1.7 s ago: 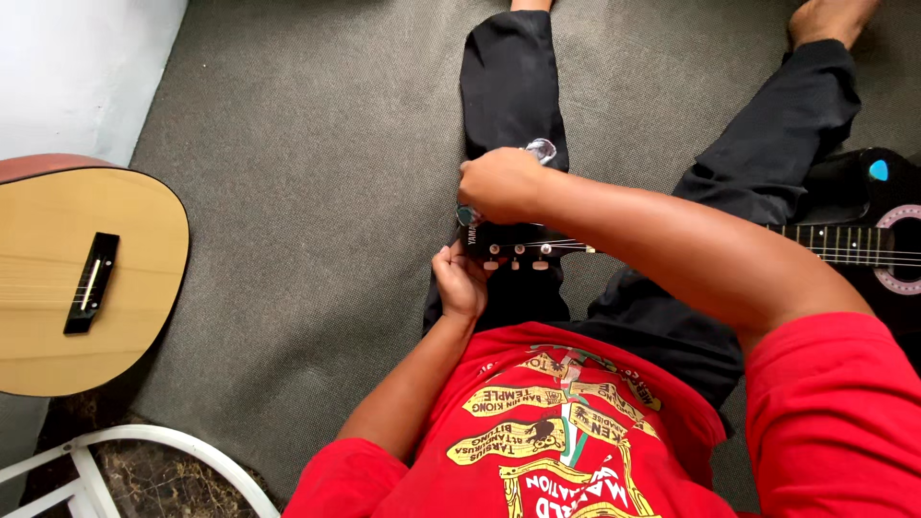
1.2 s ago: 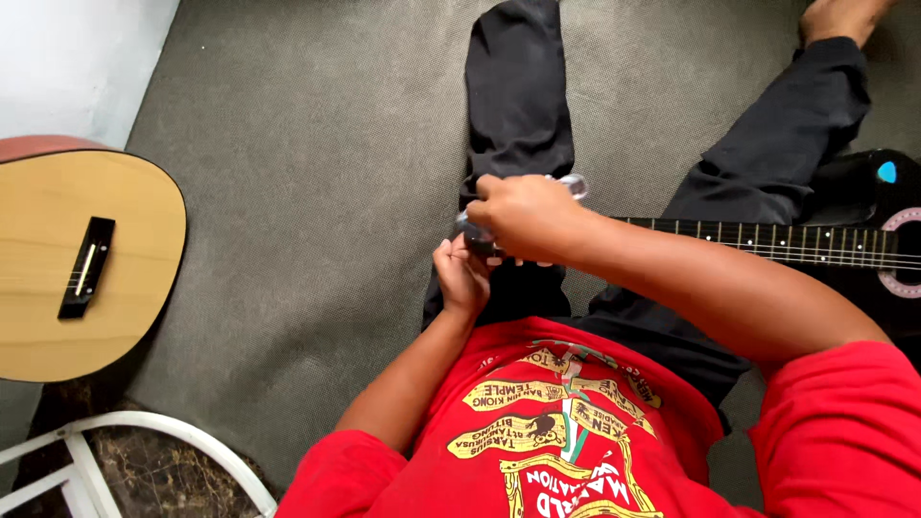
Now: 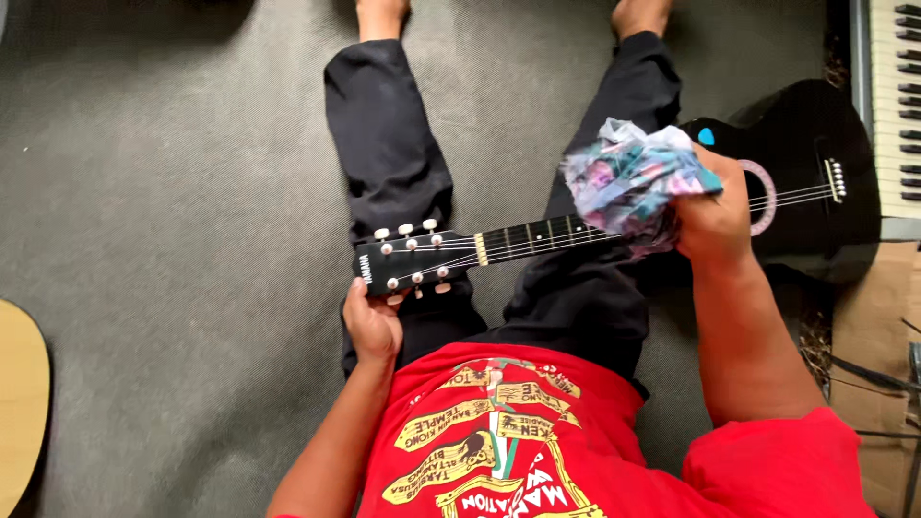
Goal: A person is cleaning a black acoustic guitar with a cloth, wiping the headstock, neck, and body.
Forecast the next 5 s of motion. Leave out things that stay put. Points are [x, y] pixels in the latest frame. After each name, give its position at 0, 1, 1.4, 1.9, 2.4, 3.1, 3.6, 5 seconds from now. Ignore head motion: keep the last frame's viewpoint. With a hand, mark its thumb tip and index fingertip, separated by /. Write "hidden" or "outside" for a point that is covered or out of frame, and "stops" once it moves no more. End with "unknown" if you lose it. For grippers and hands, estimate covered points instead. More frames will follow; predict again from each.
black acoustic guitar: [662, 227] [656, 223] [686, 203] [692, 211] [693, 179] [683, 227] [682, 238] [681, 208]
multicolored patterned cloth: [636, 181] [614, 212] [624, 191] [615, 200] [612, 187] [619, 232] [618, 231] [630, 200]
left hand: [360, 276]/[375, 278] [343, 278]/[364, 279] [290, 265]/[310, 248] [203, 237]/[275, 256] [187, 236]/[260, 255] [251, 231]/[310, 263] [289, 215]/[322, 254] [330, 249]/[358, 219]
right hand: [655, 180]/[659, 186] [639, 249]/[629, 211] [643, 230]/[651, 195] [629, 224]/[645, 212] [635, 207]/[639, 197] [642, 264]/[638, 237] [640, 266]/[632, 236] [653, 228]/[652, 207]

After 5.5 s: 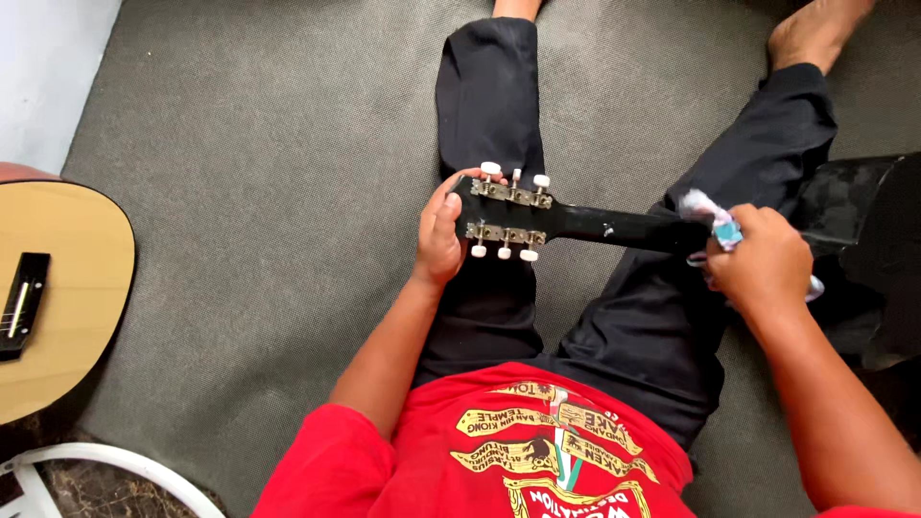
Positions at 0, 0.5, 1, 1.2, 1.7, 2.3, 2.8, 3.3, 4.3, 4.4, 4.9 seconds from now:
black acoustic guitar: [792, 242] [775, 244] [758, 267] [760, 263] [759, 265] [763, 267] [755, 266] [772, 268] stops
multicolored patterned cloth: [717, 224] [652, 235] [639, 257] [663, 238] [582, 227] [444, 203] [510, 218] [446, 216] [491, 250] [505, 257] [515, 215]
left hand: [456, 194]/[482, 173] [448, 207]/[467, 194] [427, 218]/[458, 211] [417, 217]/[454, 214] [423, 205]/[456, 196] [414, 210]/[442, 209] [420, 204]/[454, 199] [410, 213]/[441, 214] [423, 210]/[457, 204] [420, 209]/[456, 204] [426, 204]/[461, 198]
right hand: [721, 243]/[732, 235] [660, 268]/[667, 238] [643, 273]/[658, 258] [650, 243]/[672, 248] [589, 240]/[591, 201] [452, 235]/[446, 230] [517, 240]/[517, 218] [457, 253]/[454, 245] [503, 269]/[508, 257] [517, 269]/[525, 250] [499, 223]/[527, 201]

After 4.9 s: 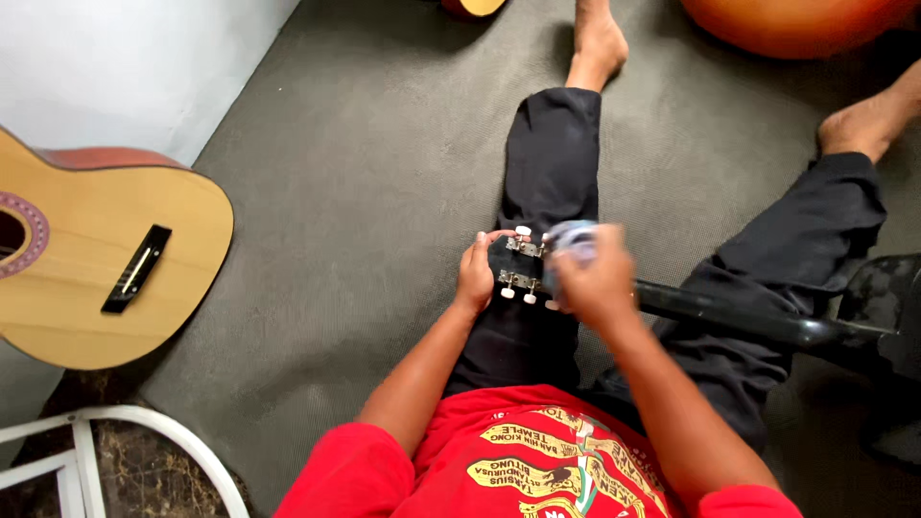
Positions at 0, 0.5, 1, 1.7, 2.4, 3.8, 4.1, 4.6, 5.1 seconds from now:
multicolored patterned cloth: [568, 248] [566, 278] [535, 254] [540, 256] [588, 280] [581, 268] [702, 318] [578, 276] [609, 288]
right hand: [554, 252]/[581, 237] [574, 303]/[573, 286] [521, 284]/[526, 277] [523, 284]/[527, 276] [582, 305]/[582, 283] [576, 300]/[579, 261] [698, 327]/[720, 298] [580, 308]/[585, 265] [621, 320]/[618, 282]

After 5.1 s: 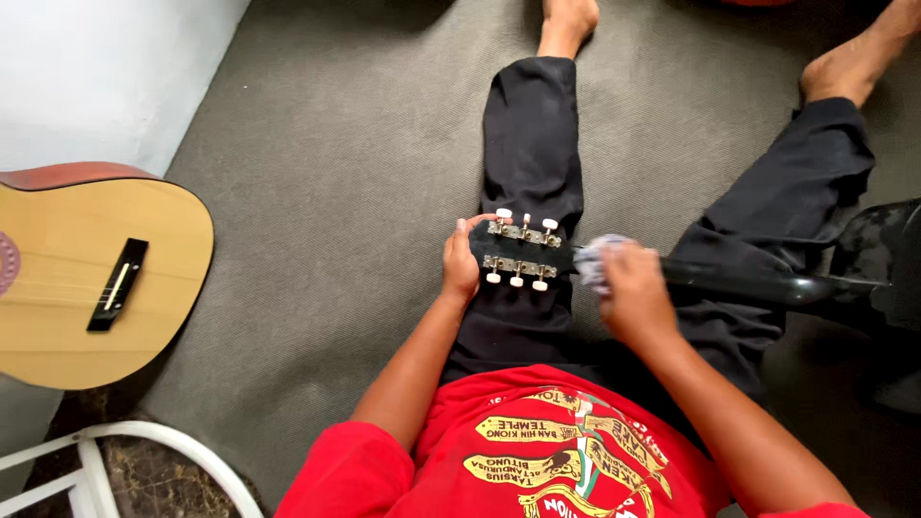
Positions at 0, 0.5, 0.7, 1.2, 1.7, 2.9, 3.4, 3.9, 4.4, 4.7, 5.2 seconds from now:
black acoustic guitar: [806, 292] [804, 288] [793, 286] [795, 292] [797, 284] [812, 267] [808, 270] [797, 285] [794, 289] [796, 293] [802, 278]
multicolored patterned cloth: [596, 260] [488, 249] [504, 270] [475, 255] [496, 239] [458, 262] [516, 214] [469, 227] [481, 261] [538, 239] [535, 242]
left hand: [463, 216]/[497, 212] [461, 219]/[497, 217] [458, 219]/[494, 215] [450, 227]/[494, 220] [491, 258]/[488, 232] [497, 269]/[498, 258] [507, 263]/[503, 251] [502, 271]/[501, 262] [487, 263]/[485, 258] [479, 256]/[485, 255] [480, 257]/[483, 261]
right hand: [610, 292]/[603, 253] [498, 275]/[482, 257] [525, 296]/[508, 277] [486, 283]/[484, 273] [499, 264]/[493, 232] [476, 286]/[484, 278] [470, 279]/[478, 270] [487, 239]/[486, 235] [500, 288]/[487, 269] [556, 253]/[534, 232] [553, 260]/[534, 238]

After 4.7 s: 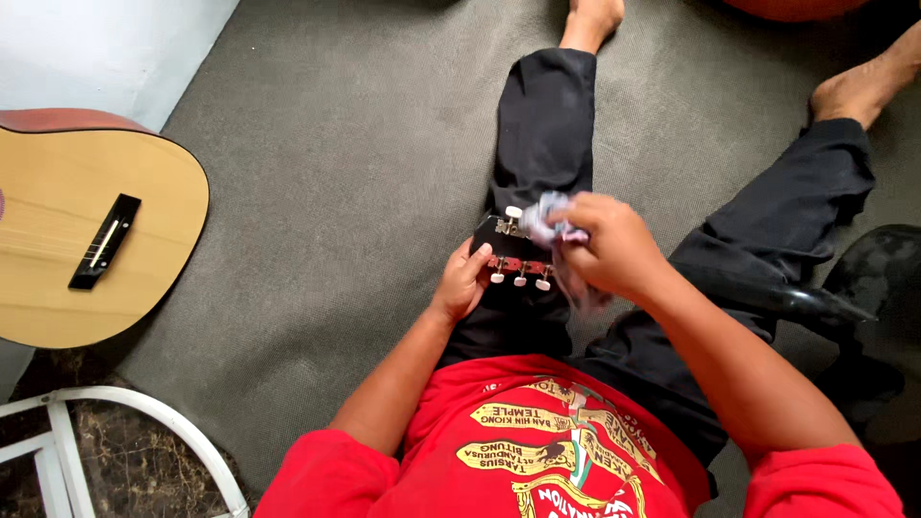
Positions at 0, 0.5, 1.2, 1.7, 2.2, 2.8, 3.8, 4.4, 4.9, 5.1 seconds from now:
multicolored patterned cloth: [553, 230] [548, 233] [580, 188] [528, 229] [536, 192] [542, 205] [571, 216] [571, 224] [586, 217] [566, 225]
right hand: [569, 246]/[549, 223] [564, 253]/[547, 229] [588, 199]/[576, 184] [517, 218]/[490, 211] [529, 177]/[527, 170] [535, 197]/[512, 183] [559, 206]/[551, 199] [559, 211]/[546, 197] [581, 197]/[572, 187] [546, 216]/[539, 214]

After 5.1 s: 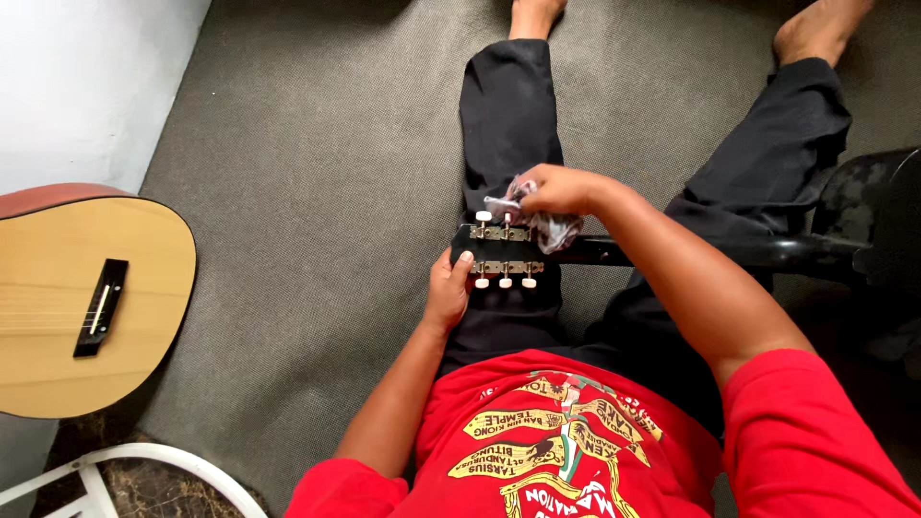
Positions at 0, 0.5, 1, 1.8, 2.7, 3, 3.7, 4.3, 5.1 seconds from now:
multicolored patterned cloth: [540, 219] [537, 218] [564, 216] [528, 218] [522, 213] [561, 219] [573, 221] [536, 213] [500, 189]
right hand: [518, 214]/[511, 212] [521, 207]/[511, 201] [547, 203]/[538, 196] [506, 208]/[499, 199] [502, 206]/[500, 204] [542, 211]/[542, 210] [551, 209]/[554, 208] [507, 205]/[510, 205] [493, 184]/[488, 182]

